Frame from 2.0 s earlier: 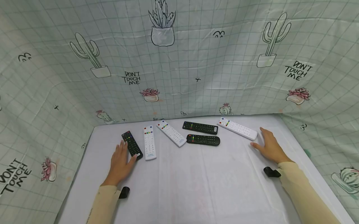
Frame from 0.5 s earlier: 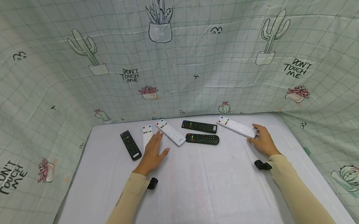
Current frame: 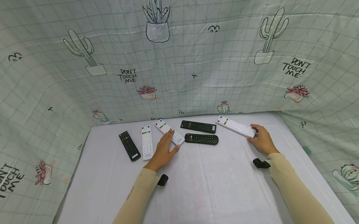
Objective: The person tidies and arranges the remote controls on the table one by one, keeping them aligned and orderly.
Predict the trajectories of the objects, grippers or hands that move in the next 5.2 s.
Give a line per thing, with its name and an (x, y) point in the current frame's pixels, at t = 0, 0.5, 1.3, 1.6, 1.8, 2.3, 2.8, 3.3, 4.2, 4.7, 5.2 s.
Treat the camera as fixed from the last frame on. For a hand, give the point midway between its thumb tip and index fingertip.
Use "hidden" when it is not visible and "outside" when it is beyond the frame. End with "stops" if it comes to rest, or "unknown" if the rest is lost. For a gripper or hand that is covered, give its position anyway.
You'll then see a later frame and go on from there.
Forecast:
long white remote control: (236, 127) (236, 127) (237, 128) (238, 129) (238, 130) (238, 131) (240, 131) (241, 133) (242, 135) (244, 136) (245, 136)
left hand: (178, 137) (189, 136) (200, 132) (203, 131) (205, 131) (210, 129) (217, 128) (220, 128) (226, 130) stops
right hand: (250, 131) (250, 133) (251, 134) (252, 135) (252, 135) (253, 136) (255, 137) (256, 139) (258, 141) stops

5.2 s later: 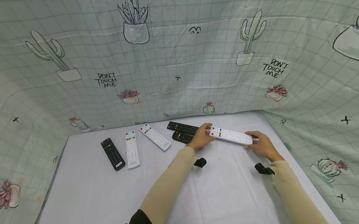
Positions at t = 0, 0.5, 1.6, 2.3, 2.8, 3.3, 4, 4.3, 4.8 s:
long white remote control: (231, 136) (226, 137) (205, 147) (191, 156) (181, 167) (170, 178) (158, 192) (156, 194) (153, 195)
left hand: (214, 131) (208, 132) (186, 146) (172, 156) (162, 166) (150, 176) (142, 177) (145, 174) (146, 173)
right hand: (246, 140) (241, 140) (221, 147) (209, 155) (198, 165) (187, 178) (175, 198) (170, 203) (165, 207)

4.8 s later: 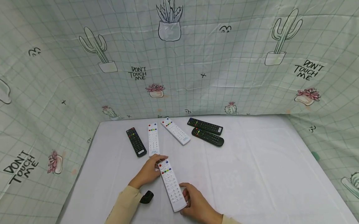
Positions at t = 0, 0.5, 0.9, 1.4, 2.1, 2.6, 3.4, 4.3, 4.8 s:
long white remote control: (172, 185) (169, 188) (167, 190) stops
left hand: (166, 163) (167, 166) (167, 167) (167, 167) (170, 160) (179, 148) (188, 135) (195, 127) (197, 128)
right hand: (182, 197) (178, 199) (175, 200) (175, 201) (190, 188) (210, 166) (225, 147) (227, 138) (225, 139)

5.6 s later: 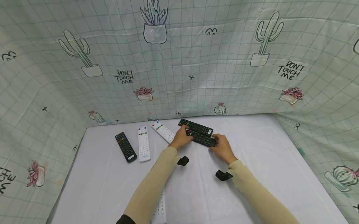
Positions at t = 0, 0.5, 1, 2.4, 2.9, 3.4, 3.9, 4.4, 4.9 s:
black remote with rounded ends: (200, 138) (204, 139) (201, 145) (184, 177) (180, 180) (177, 181) (175, 183) stops
left hand: (191, 132) (191, 133) (187, 141) (173, 164) (173, 164) (173, 164) stops
right hand: (212, 142) (217, 144) (216, 149) (197, 187) (191, 193) (185, 192) (183, 192) stops

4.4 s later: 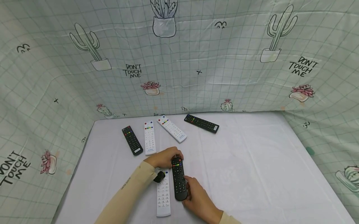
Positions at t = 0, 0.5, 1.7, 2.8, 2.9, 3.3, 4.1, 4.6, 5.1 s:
long rectangular black remote with white label: (201, 123) (201, 123) (201, 123) (201, 123) (201, 123) (201, 124) (203, 125) (203, 128) (204, 137)
left hand: (178, 162) (179, 161) (182, 131) (187, 119) (188, 119) (188, 118) (189, 119) (190, 122) (188, 132)
right hand: (186, 187) (186, 188) (214, 148) (220, 129) (219, 129) (218, 129) (218, 129) (220, 134) (221, 141)

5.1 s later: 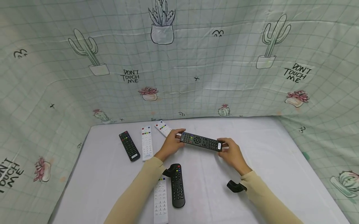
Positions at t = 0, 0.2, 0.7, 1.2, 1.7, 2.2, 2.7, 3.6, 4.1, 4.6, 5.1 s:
long rectangular black remote with white label: (201, 142) (201, 146) (199, 154) (197, 161) (196, 169) (195, 176) (195, 181) (195, 183) (194, 184) stops
left hand: (186, 136) (185, 141) (183, 149) (180, 155) (180, 157) (183, 157) (187, 158) (190, 161) (190, 162) stops
right hand: (219, 146) (219, 150) (218, 157) (216, 165) (213, 177) (209, 190) (206, 196) (202, 198) stops

